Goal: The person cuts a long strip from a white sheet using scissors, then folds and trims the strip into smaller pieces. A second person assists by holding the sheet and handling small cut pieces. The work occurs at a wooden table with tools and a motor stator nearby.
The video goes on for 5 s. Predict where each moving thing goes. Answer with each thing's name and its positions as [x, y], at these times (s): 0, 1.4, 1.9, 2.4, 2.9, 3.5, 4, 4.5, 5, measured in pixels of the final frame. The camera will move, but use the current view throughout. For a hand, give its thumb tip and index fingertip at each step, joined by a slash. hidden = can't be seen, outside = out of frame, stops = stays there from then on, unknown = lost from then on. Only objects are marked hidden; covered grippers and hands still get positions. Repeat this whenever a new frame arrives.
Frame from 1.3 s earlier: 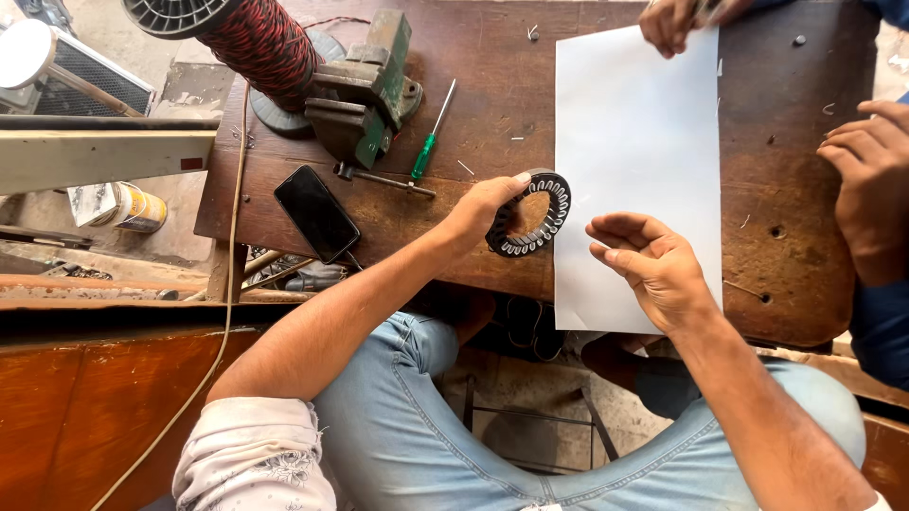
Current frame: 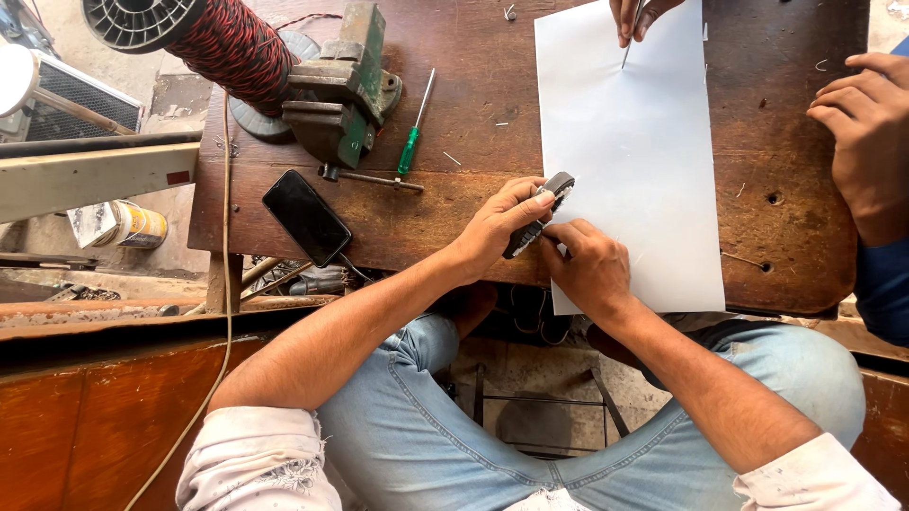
black ring motor stator: [538, 216] [544, 209] [544, 211] [533, 219] [500, 203] [459, 190] [438, 165] stops
small white insulation piece: hidden hidden hidden [542, 170] [428, 102] [439, 132] [531, 167] [569, 210] [576, 210]
left hand: [543, 195]/[555, 206] [514, 226]/[520, 217] [514, 219]/[516, 216] [523, 171]/[528, 169] [420, 115]/[424, 110] [426, 139]/[431, 142] [531, 174]/[527, 165] [558, 200]/[559, 209] [568, 212]/[568, 206]
right hand: [544, 241]/[548, 233] [544, 240]/[546, 217] [543, 240]/[546, 219] [505, 272]/[520, 230] [485, 250]/[492, 227] [461, 228]/[455, 193] [539, 183]/[542, 163] [592, 209]/[583, 200] [601, 209]/[588, 200]

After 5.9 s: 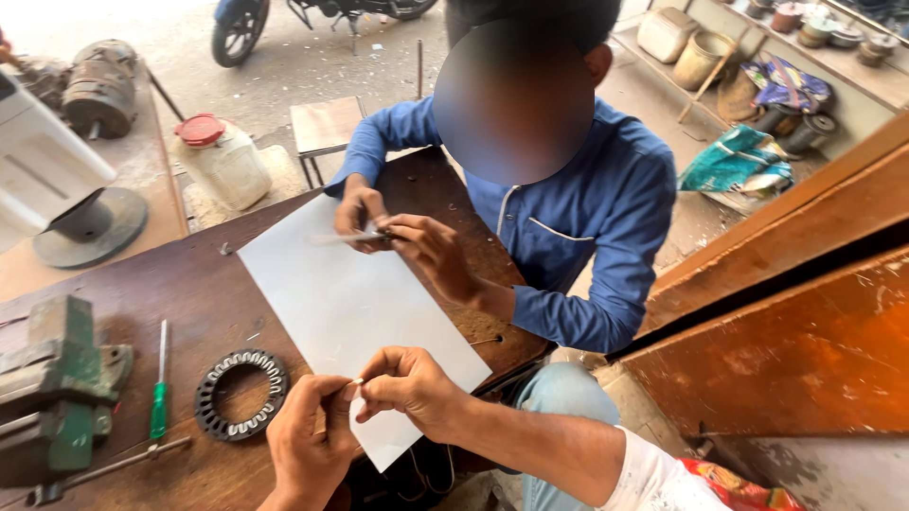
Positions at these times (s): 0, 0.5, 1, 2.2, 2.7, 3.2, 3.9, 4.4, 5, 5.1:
large white sheet: [362, 324] [362, 324] [362, 324] [350, 326] [353, 329] [343, 341] [342, 341] [359, 340] [376, 336] [378, 338]
pink-handled scissors: [366, 237] [366, 237] [366, 237] [366, 237] [366, 237] [360, 234] [425, 314] [453, 319] outside [460, 498]
small white insulation piece: [357, 386] [363, 380] [407, 430] [407, 446] [412, 440] [410, 431] [409, 431] [411, 441] [400, 429] [403, 433]
left hand: [350, 387]/[344, 387] [362, 386]/[360, 384] [387, 452]/[398, 461] [400, 447]/[407, 441] [409, 435]/[411, 442] [409, 433]/[411, 435] [406, 434]/[410, 436] [407, 437]/[411, 432] [398, 429]/[402, 421] [400, 430]/[403, 420]
right hand: [369, 387]/[367, 383] [372, 387]/[353, 358] [411, 426]/[407, 419] [408, 440]/[407, 431] [417, 265]/[402, 241] [342, 256]/[344, 241] [429, 342]/[431, 320] [465, 348]/[456, 307] outside outside/[443, 505]

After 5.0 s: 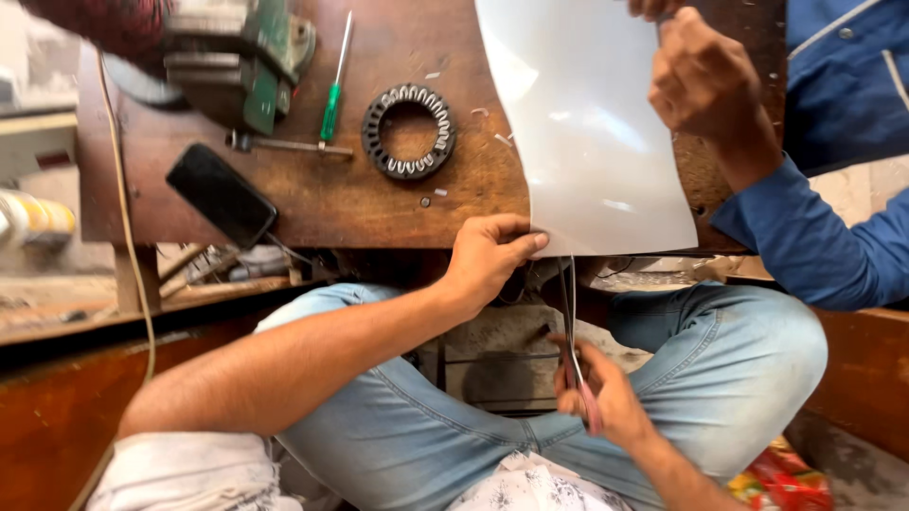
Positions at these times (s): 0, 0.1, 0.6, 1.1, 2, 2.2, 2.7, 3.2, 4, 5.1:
large white sheet: [589, 121] [590, 124] [599, 132] [602, 143] [601, 146] [606, 153] [602, 154] [588, 161] [599, 174] [587, 175]
pink-handled scissors: [572, 348] [570, 331] [565, 322] [565, 324] [565, 324] [568, 318] [569, 315] [555, 331] [565, 334] [563, 323]
small white insulation piece: [544, 241] [547, 246] [552, 243] [551, 247] [551, 249] [556, 259] [553, 263] [525, 209] [541, 240] [532, 220]
left hand: [544, 241]/[548, 234] [548, 243]/[551, 234] [553, 240]/[558, 232] [553, 242]/[558, 235] [553, 243]/[557, 238] [557, 254]/[560, 248] [555, 258]/[558, 256] [522, 203]/[527, 198] [543, 237]/[541, 235] [530, 215]/[531, 213]
right hand: [557, 409]/[550, 342] [556, 390]/[545, 327] [540, 379]/[543, 314] [539, 384]/[547, 315] [537, 382]/[547, 316] [543, 379]/[546, 314] [540, 374]/[548, 311] [531, 388]/[540, 324] [543, 390]/[538, 331] [543, 380]/[537, 329]

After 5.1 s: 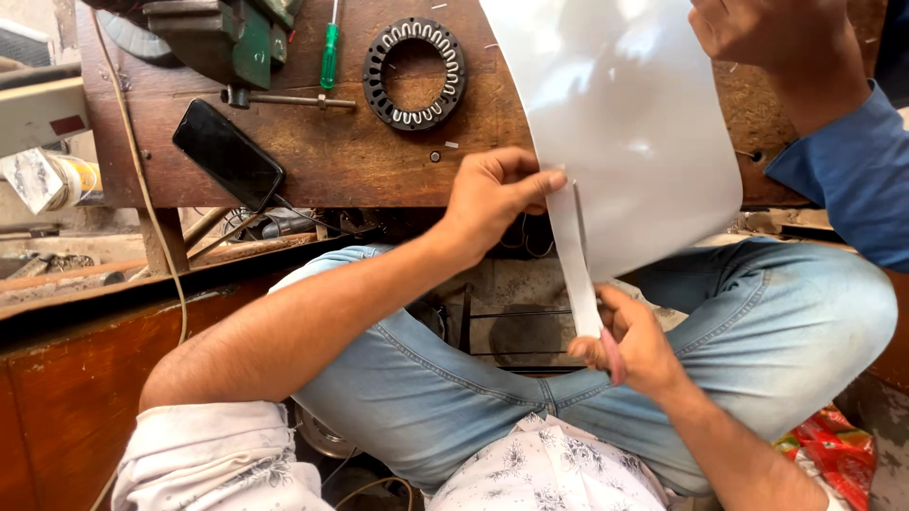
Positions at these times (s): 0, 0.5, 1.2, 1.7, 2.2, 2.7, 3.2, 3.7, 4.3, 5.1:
large white sheet: [622, 125] [620, 127] [633, 128] [624, 124] [630, 131] [631, 130] [640, 125] [645, 136] [627, 138] [640, 146]
pink-handled scissors: [592, 291] [592, 293] [593, 288] [590, 294] [596, 292] [599, 291] [598, 283] [599, 282] [595, 289] [607, 274]
long white strip: [572, 263] [570, 267] [582, 286] [575, 273] [586, 297] [580, 285] [586, 302] [598, 316] [576, 300] [581, 289]
small white insulation piece: [558, 179] [559, 188] [569, 209] [543, 161] [563, 192] [551, 160] [560, 184] [561, 185] [547, 144] [566, 172]
left hand: [556, 173]/[558, 171] [562, 186]/[558, 190] [575, 205]/[572, 210] [549, 164]/[552, 165] [565, 190]/[562, 192] [556, 156]/[559, 153] [562, 182]/[561, 181] [561, 180]/[565, 176] [551, 148]/[557, 142] [567, 167]/[568, 165]
right hand: [571, 350]/[566, 297] [572, 347]/[567, 297] [573, 343]/[572, 293] [567, 349]/[570, 294] [574, 346]/[572, 291] [569, 345]/[580, 288] [574, 338]/[576, 287] [577, 339]/[579, 289] [567, 347]/[576, 287] [571, 334]/[581, 280]

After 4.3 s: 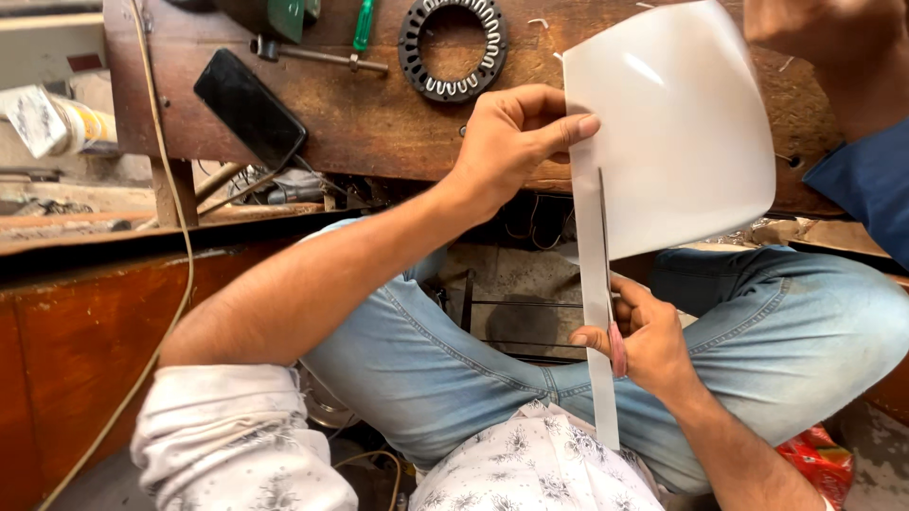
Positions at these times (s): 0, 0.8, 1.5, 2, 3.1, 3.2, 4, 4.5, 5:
large white sheet: [672, 128] [683, 139] [677, 143] [735, 147] [723, 173] [710, 169] [707, 182] stops
pink-handled scissors: [609, 281] [627, 267] [623, 272] [626, 269] [634, 268] [633, 265] [632, 261] [629, 265] [699, 225]
long white strip: [595, 291] [600, 280] [598, 274] [609, 289] [612, 295] [607, 293] [596, 297] [604, 296] [614, 307]
small white insulation piece: [585, 126] [600, 158] [591, 131] [608, 161] [618, 189] [612, 188] [612, 203] [608, 208] hidden
left hand: [590, 131]/[595, 125] [603, 152]/[602, 151] [581, 131]/[590, 112] [600, 159]/[607, 150] [610, 189]/[613, 183] [607, 187]/[610, 181] [611, 207]/[609, 205] [610, 210]/[603, 210] [602, 217]/[598, 209]
right hand: [576, 336]/[589, 278] [580, 324]/[594, 271] [579, 330]/[595, 276] [594, 326]/[599, 268] [589, 322]/[605, 267] [588, 320]/[604, 265] [587, 322]/[602, 267] [585, 325]/[599, 269] [618, 289]/[652, 231]

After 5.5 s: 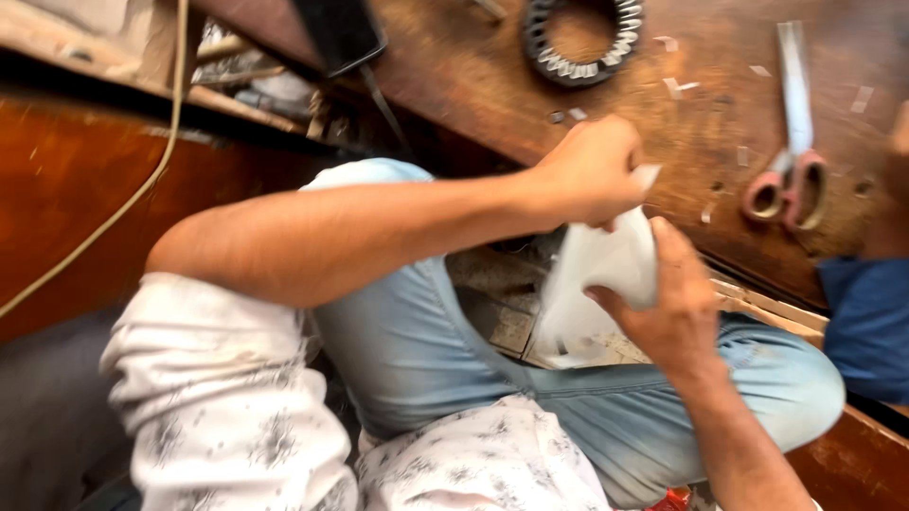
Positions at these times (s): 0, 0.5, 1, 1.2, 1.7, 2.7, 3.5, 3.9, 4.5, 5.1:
pink-handled scissors: [793, 149] [793, 149] [793, 149] [793, 149] [829, 122] [766, 214] [886, 181] stops
long white strip: [642, 180] [661, 294] [625, 234] [613, 171] [707, 134] [736, 148] [638, 231] [660, 251] [621, 189] [726, 210]
small white insulation piece: hidden hidden hidden [739, 50] [753, 135] [775, 151] [693, 121] [663, 110] hidden hidden
left hand: [632, 184]/[617, 200] [775, 112]/[760, 94] [718, 112]/[736, 92] [717, 77]/[740, 65] [731, 130]/[739, 122] [743, 140]/[775, 133] [704, 164]/[709, 143] [772, 226]/[700, 269] [743, 34]/[759, 59] [780, 162]/[779, 143]
right hand: [600, 286]/[662, 239] [506, 218]/[507, 222] [512, 212]/[518, 207] [530, 291]/[526, 279] [788, 184]/[853, 141] [651, 289]/[737, 185] [758, 233]/[754, 223] [793, 252]/[767, 253] [549, 342]/[550, 332] [774, 183]/[814, 145]

